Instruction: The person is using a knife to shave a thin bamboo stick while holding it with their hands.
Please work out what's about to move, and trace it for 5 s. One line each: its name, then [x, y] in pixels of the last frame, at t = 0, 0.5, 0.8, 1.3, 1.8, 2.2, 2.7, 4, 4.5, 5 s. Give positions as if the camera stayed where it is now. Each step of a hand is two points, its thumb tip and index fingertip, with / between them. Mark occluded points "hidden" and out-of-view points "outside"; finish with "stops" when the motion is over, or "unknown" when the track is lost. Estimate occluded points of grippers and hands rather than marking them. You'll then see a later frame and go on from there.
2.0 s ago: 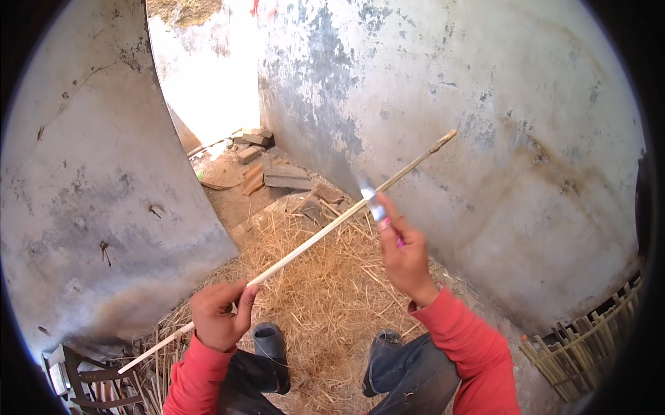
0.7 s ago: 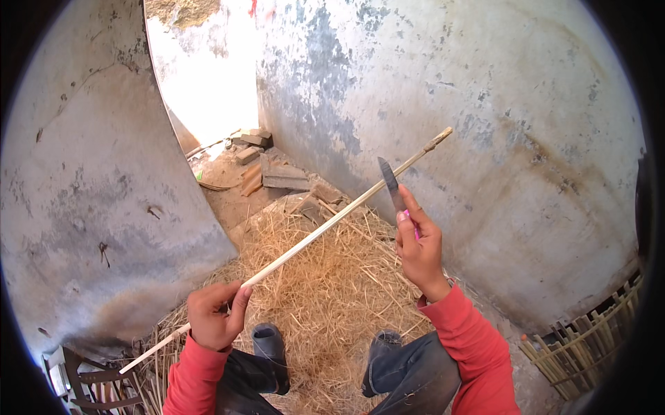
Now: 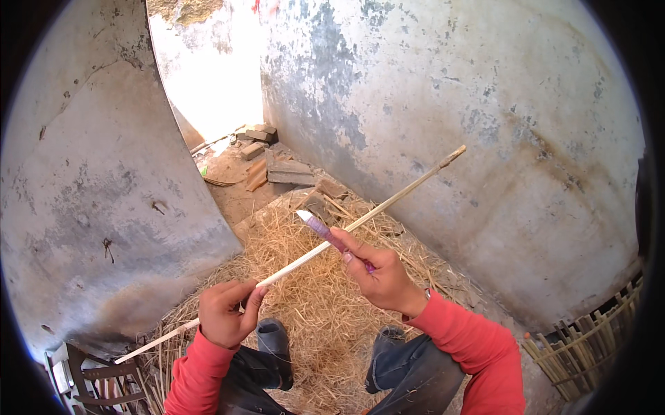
thin bamboo stick: [289, 268] [295, 273] [305, 272] [300, 262] [300, 277] [302, 278] [298, 285] [285, 278] [281, 280] [295, 286]
knife with pink handle: [335, 241] [393, 203] [316, 255] [333, 242] [411, 193] [355, 226] [304, 268] [416, 196] [414, 198] [401, 199]
left hand: [262, 290]/[259, 288] [266, 294]/[262, 291] [280, 293]/[276, 289] [266, 291]/[265, 290] [267, 300]/[267, 304] [275, 300]/[277, 305] [282, 300]/[286, 309] [249, 307]/[255, 315] [246, 307]/[251, 315] [263, 309]/[266, 315]
right hand: [347, 260]/[333, 230] [394, 220]/[393, 189] [336, 273]/[322, 241] [346, 261]/[335, 228] [409, 208]/[410, 179] [363, 245]/[356, 215] [323, 282]/[308, 252] [416, 210]/[416, 181] [419, 211]/[416, 184] [406, 218]/[403, 189]

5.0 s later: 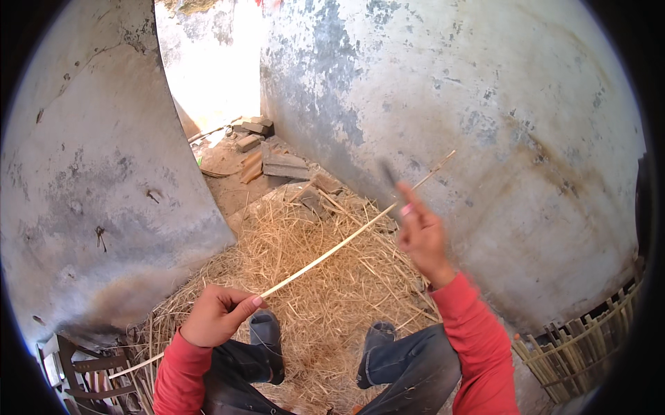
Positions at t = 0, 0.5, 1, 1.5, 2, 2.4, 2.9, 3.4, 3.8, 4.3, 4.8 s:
thin bamboo stick: [291, 278] [290, 271] [292, 270] [302, 274] [304, 252] [308, 251] [308, 253] [307, 254] [315, 264] [312, 241] [314, 236]
knife with pink handle: [399, 194] [416, 186] [353, 217] [423, 189] [469, 180] [394, 199] [416, 184] [410, 175] [286, 268] [324, 219] [315, 222]
left hand: [259, 301]/[261, 308] [257, 297]/[259, 305] [263, 295]/[264, 301] [264, 302]/[263, 298] [226, 283]/[223, 279] [240, 286]/[240, 285] [251, 287]/[251, 289] [255, 288]/[262, 306] [266, 291]/[271, 307] [272, 283]/[280, 275] [283, 269]/[284, 258]
right hand: [404, 212]/[401, 184] [411, 202]/[411, 175] [362, 235]/[354, 207] [408, 205]/[430, 171] [455, 188]/[474, 170] [398, 216]/[401, 187] [411, 199]/[417, 173] [399, 198]/[407, 167] [322, 273]/[301, 248] [335, 237]/[333, 206] [324, 239]/[320, 206]

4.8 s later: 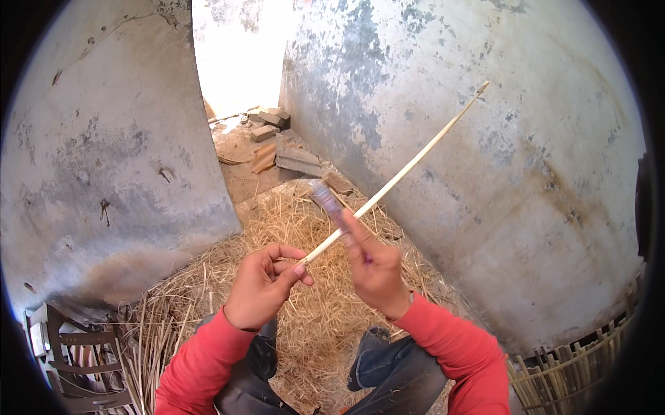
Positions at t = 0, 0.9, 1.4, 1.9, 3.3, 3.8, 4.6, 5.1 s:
thin bamboo stick: [338, 234] [341, 221] [341, 214] [354, 217] [338, 209] [350, 211] [355, 233] [367, 206]
knife with pink handle: [341, 221] [305, 243] [302, 241] [328, 233] [336, 239] [316, 240] [391, 201] [343, 217]
left hand: [303, 265]/[304, 254] [300, 261]/[300, 257] [295, 259]/[295, 255] [302, 270]/[303, 259] [286, 260]/[292, 254] [306, 258]/[311, 254] [295, 276]/[309, 272] [302, 266]/[319, 266]
right hand: [347, 239]/[348, 206] [323, 254]/[322, 221] [310, 262]/[308, 228] [319, 264]/[331, 213] [330, 280]/[328, 226] [317, 264]/[322, 221] [394, 221]/[395, 189] [346, 252]/[341, 213]

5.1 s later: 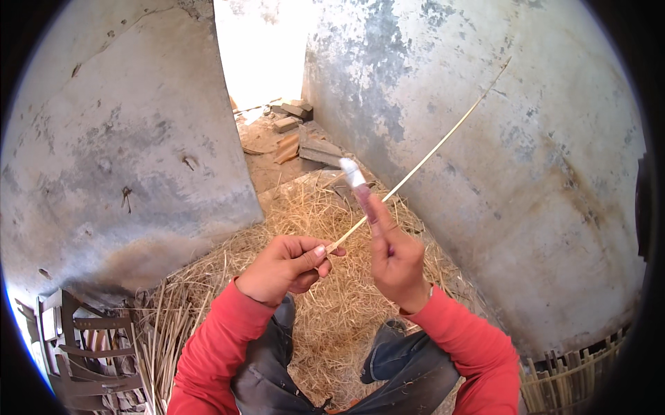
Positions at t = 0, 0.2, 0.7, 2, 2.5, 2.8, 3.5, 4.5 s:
thin bamboo stick: [391, 194] [383, 201] [377, 203] [359, 199] [373, 216] [347, 234] [365, 220] [364, 213]
knife with pink handle: [367, 204] [332, 236] [330, 239] [317, 268] [417, 187] [447, 182] [337, 228] [337, 230]
left hand: [325, 251]/[342, 252] [323, 251]/[340, 252] [317, 247]/[329, 256] [324, 246]/[331, 246] [316, 259]/[331, 264] [306, 262]/[308, 249] [324, 259]/[325, 248] [318, 253]/[283, 194]
right hand: [369, 239]/[366, 199] [354, 251]/[348, 215] [344, 257]/[336, 224] [339, 276]/[330, 227] [416, 210]/[422, 179] [442, 198]/[449, 169] [344, 252]/[341, 215] [343, 249]/[341, 213]

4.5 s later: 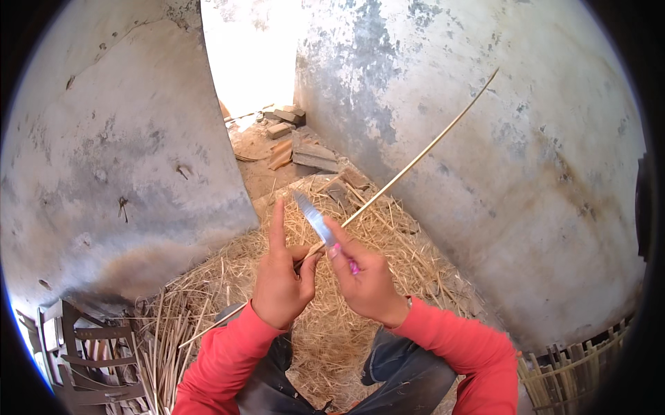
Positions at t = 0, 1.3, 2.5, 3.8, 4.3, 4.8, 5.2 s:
thin bamboo stick: [353, 217] [385, 232] [366, 219] [361, 213] [355, 212] [378, 228] [418, 213]
knife with pink handle: [327, 234] [473, 182] [407, 201] [403, 189] [382, 200] [431, 181] [486, 175]
left hand: [310, 257]/[273, 201] [282, 265]/[276, 263] [293, 264]/[295, 254] [301, 267]/[301, 264] [296, 264]/[297, 268] [296, 276]/[305, 295] [280, 278]/[283, 290]
right hand: [334, 252]/[330, 217] [454, 194]/[480, 170] [415, 214]/[419, 182] [395, 216]/[396, 184] [390, 221]/[387, 189] [414, 204]/[435, 169] [468, 189]/[489, 166]

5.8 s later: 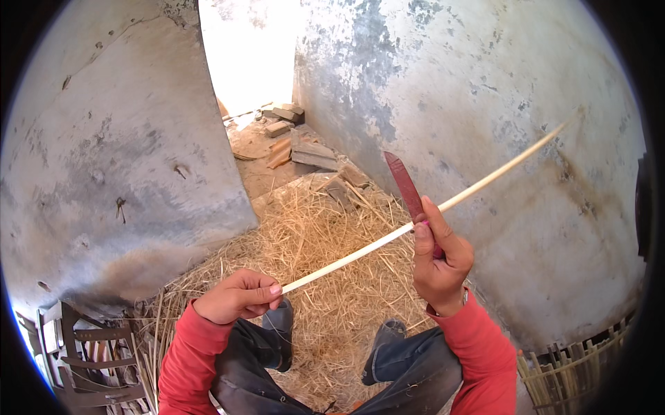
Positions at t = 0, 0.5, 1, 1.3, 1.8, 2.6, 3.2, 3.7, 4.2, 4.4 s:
thin bamboo stick: [405, 229] [414, 157] [420, 147] [422, 158] [414, 155] [407, 156] [373, 117] [167, 179] [156, 202] [163, 194]
knife with pink handle: [412, 202] [411, 196] [334, 230] [388, 198] [366, 204] [387, 188] [358, 212] [356, 226] [382, 230] [389, 224]
left hand: [277, 287]/[272, 309] [281, 275]/[276, 301] [307, 276]/[303, 299] [312, 283]/[319, 304] [309, 283]/[318, 303] [301, 282]/[313, 305] [289, 264]/[306, 284] [308, 265]/[319, 262] [298, 271]/[299, 282] [327, 310]/[319, 294]
right hand: [418, 226]/[423, 197] [418, 222]/[424, 190] [362, 249]/[353, 218] [398, 216]/[403, 184] [377, 230]/[379, 197] [378, 221]/[379, 190] [363, 249]/[364, 209] [323, 269]/[328, 262] [338, 270]/[352, 270] [350, 264]/[369, 265]

